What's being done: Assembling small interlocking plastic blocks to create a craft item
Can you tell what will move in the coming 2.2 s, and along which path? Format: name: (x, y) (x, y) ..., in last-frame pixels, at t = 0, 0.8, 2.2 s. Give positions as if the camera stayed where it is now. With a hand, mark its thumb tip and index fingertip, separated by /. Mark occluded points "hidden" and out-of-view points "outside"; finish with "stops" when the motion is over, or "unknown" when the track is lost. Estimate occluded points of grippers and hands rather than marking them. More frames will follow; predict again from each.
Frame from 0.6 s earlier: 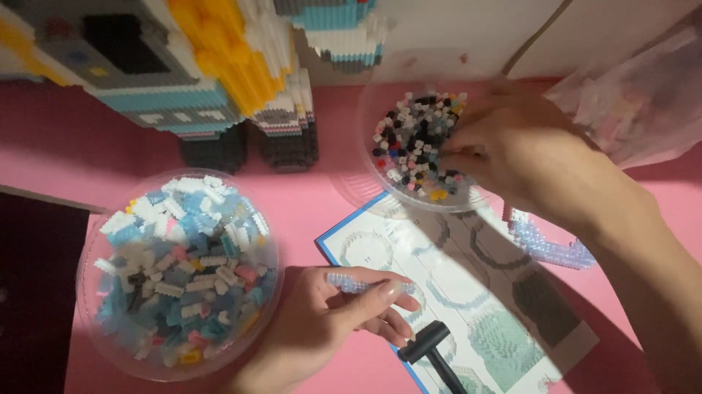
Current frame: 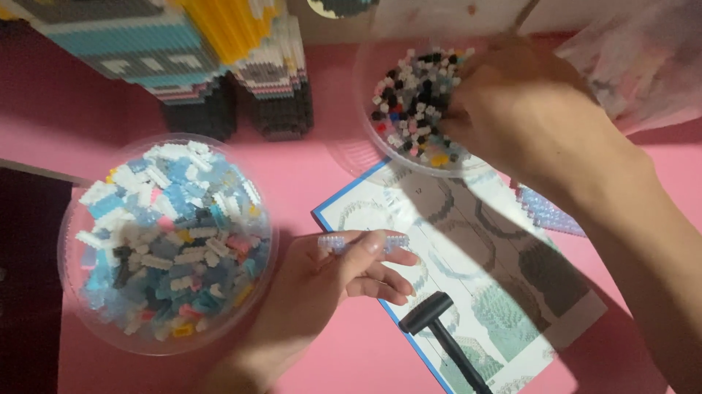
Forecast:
tiny pale blue block: hidden (497, 267) (458, 232)
right hand: (458, 122)/(486, 121) (501, 272)/(491, 264) (465, 246)/(450, 220)

